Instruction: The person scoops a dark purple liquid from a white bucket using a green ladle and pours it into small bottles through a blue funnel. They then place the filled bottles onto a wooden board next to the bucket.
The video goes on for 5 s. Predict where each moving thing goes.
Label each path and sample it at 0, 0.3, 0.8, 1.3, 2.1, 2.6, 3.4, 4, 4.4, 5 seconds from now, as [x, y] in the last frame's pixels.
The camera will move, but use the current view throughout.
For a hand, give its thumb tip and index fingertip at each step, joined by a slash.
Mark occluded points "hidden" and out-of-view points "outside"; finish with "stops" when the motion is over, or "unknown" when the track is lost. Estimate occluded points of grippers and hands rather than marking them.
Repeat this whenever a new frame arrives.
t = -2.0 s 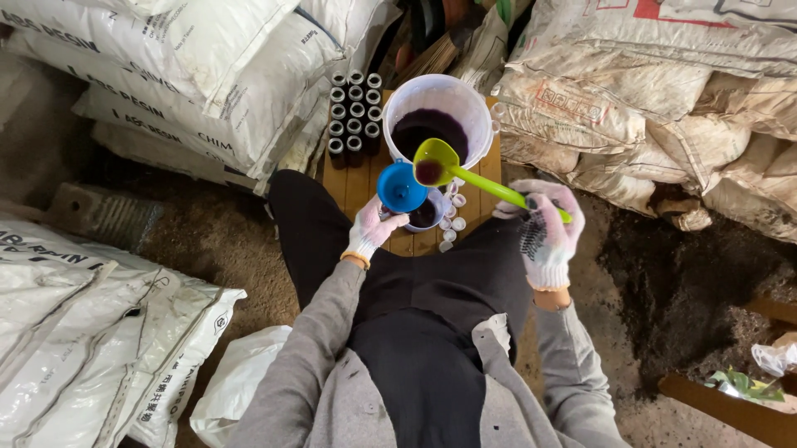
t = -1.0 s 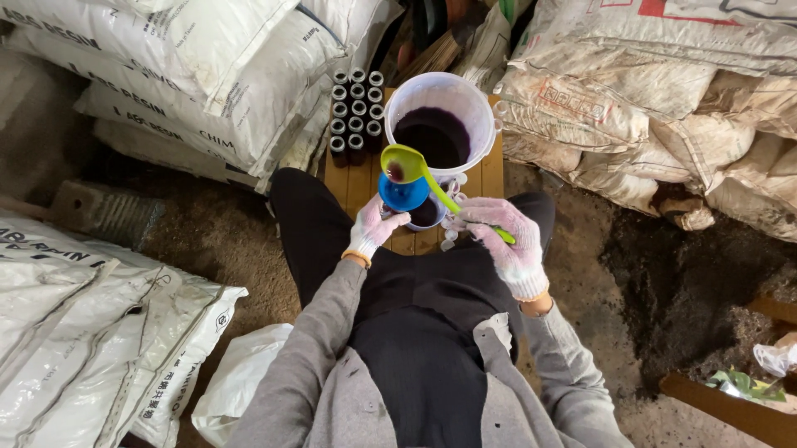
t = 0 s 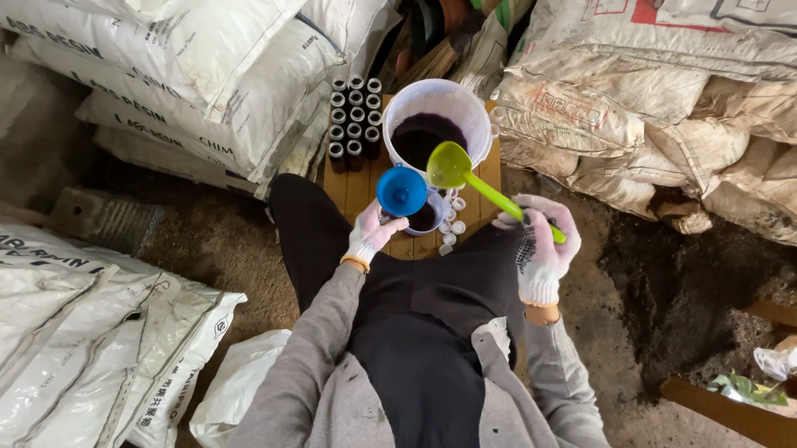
green ladle: [479, 185] [470, 215] [426, 225] [447, 230] [448, 214] [446, 216] [438, 219] [445, 219] [451, 213] [444, 216]
right hand: [533, 211]/[529, 210] [513, 214]/[507, 213] [420, 233]/[425, 225] [428, 229]/[429, 220] [483, 232]/[479, 226] [460, 268]/[453, 257] [437, 217]/[438, 211] [483, 224]/[480, 221] [483, 236]/[480, 229] [462, 264]/[453, 254]

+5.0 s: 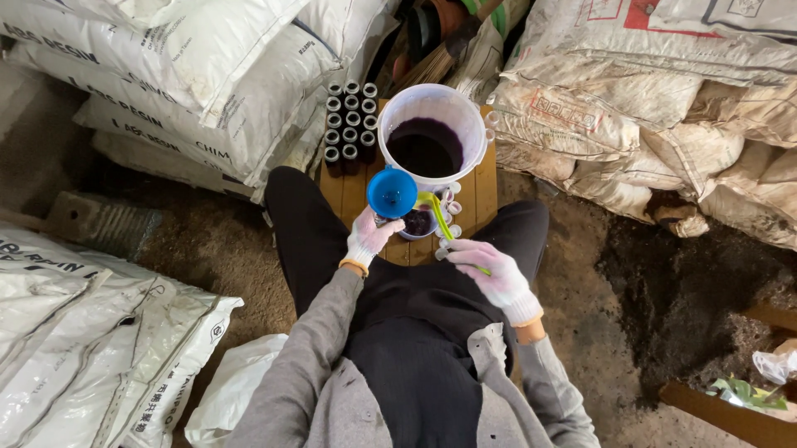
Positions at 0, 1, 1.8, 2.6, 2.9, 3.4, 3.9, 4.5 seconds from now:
green ladle: [440, 219] [440, 221] [475, 209] [466, 194] [451, 190] [430, 199] [445, 190] [455, 219]
right hand: [458, 267]/[449, 257] [468, 227]/[464, 222] [536, 216]/[531, 220] [524, 213]/[522, 212] [494, 223]/[489, 215] [469, 249]/[461, 238] [479, 238]/[469, 226] [482, 218]/[484, 212]

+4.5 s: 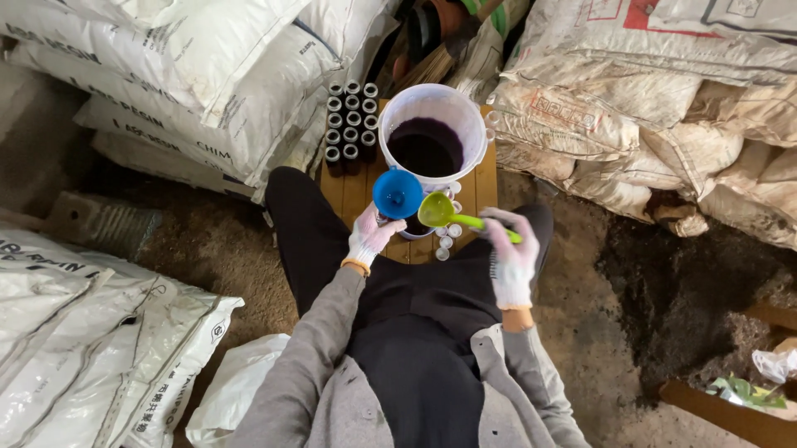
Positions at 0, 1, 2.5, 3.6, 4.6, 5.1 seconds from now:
green ladle: [458, 219] [438, 228] [432, 224] [484, 206] [443, 199] [441, 195]
right hand: [486, 219]/[487, 213] [469, 218]/[468, 217] [431, 246]/[427, 235] [554, 216]/[550, 214] [485, 247]/[475, 233] [472, 253]/[464, 241]

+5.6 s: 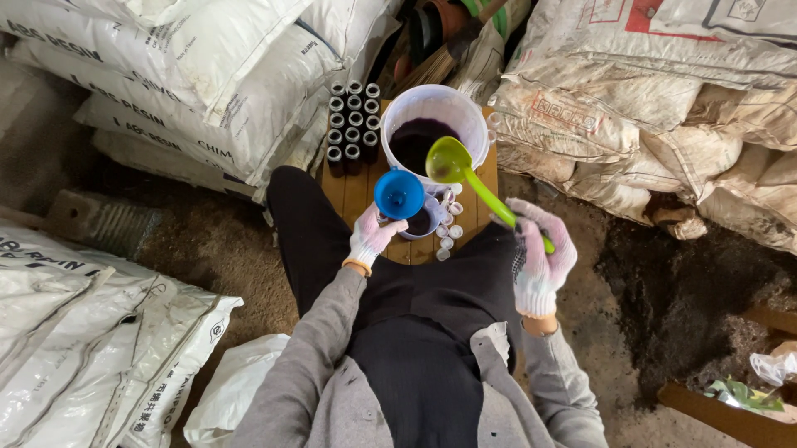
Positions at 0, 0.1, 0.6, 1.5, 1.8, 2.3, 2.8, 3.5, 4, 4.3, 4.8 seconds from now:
green ladle: [476, 185] [478, 191] [435, 224] [439, 225] [454, 221] [483, 210] [468, 200] [456, 200] [463, 197] stops
right hand: [529, 219]/[522, 211] [524, 212]/[520, 205] [447, 235]/[444, 224] [470, 214]/[468, 211] [500, 216]/[495, 215] [553, 206]/[548, 210] [531, 206]/[526, 207] [519, 223]/[513, 217] [528, 233]/[529, 227] [545, 256]/[535, 231] [547, 267]/[536, 248]

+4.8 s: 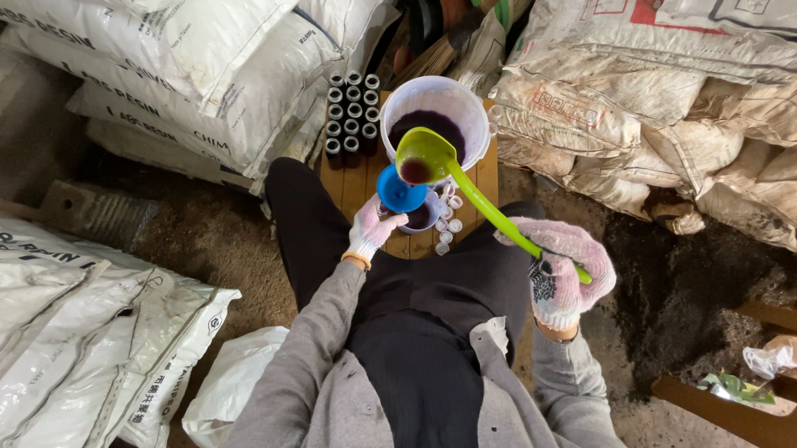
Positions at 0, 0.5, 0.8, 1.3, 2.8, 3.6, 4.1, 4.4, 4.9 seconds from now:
green ladle: [471, 192] [466, 194] [458, 197] [449, 197] [437, 211] [485, 215] stops
blue funnel: [401, 190] [401, 189] [401, 189] [401, 191] [404, 189] [418, 190] [424, 197] [419, 213] [424, 218]
small bottle: [386, 213] [386, 213] [386, 212] [385, 213] [387, 215] [391, 211] [392, 200] [397, 202] [424, 234]
left hand: [407, 215]/[397, 202] [408, 215]/[398, 203] [407, 214]/[398, 203] [408, 215]/[398, 203] [407, 218]/[397, 210] [413, 218]/[406, 209] [408, 213]/[394, 195] [413, 215]/[395, 192] [437, 224]/[433, 225]
right hand: [551, 260]/[540, 240] [537, 295]/[512, 269] [526, 313]/[502, 286] [515, 318]/[495, 296] [444, 201]/[442, 186] [422, 208]/[421, 205] [424, 217]/[428, 212] [424, 204]/[423, 189] [400, 212]/[417, 231]

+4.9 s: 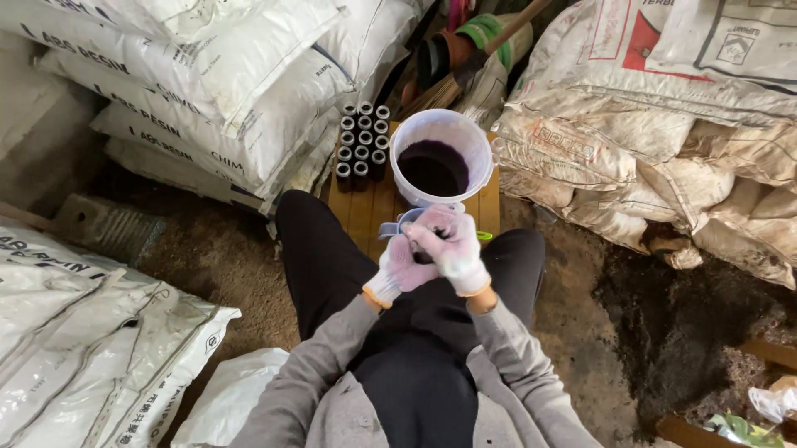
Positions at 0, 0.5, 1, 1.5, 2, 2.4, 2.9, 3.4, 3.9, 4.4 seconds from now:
small bottle: [423, 253] hidden hidden hidden hidden hidden [451, 246] [442, 233] [407, 216] [372, 209]
left hand: [436, 244]/[433, 245] [629, 284]/[576, 257] [586, 251]/[548, 238] [448, 232]/[431, 230] [451, 226]/[443, 228] [422, 249]/[426, 250] [430, 209]/[455, 199] [450, 244]/[455, 216] [426, 211]/[418, 203] [378, 209]/[377, 194]
right hand: [402, 230]/[417, 249] [441, 306]/[466, 306] [430, 216]/[431, 252] [430, 300]/[449, 312] [422, 239]/[444, 274] [414, 247]/[440, 269] [474, 190]/[446, 210] [444, 231]/[493, 200] [391, 253]/[434, 203] [359, 225]/[381, 192]

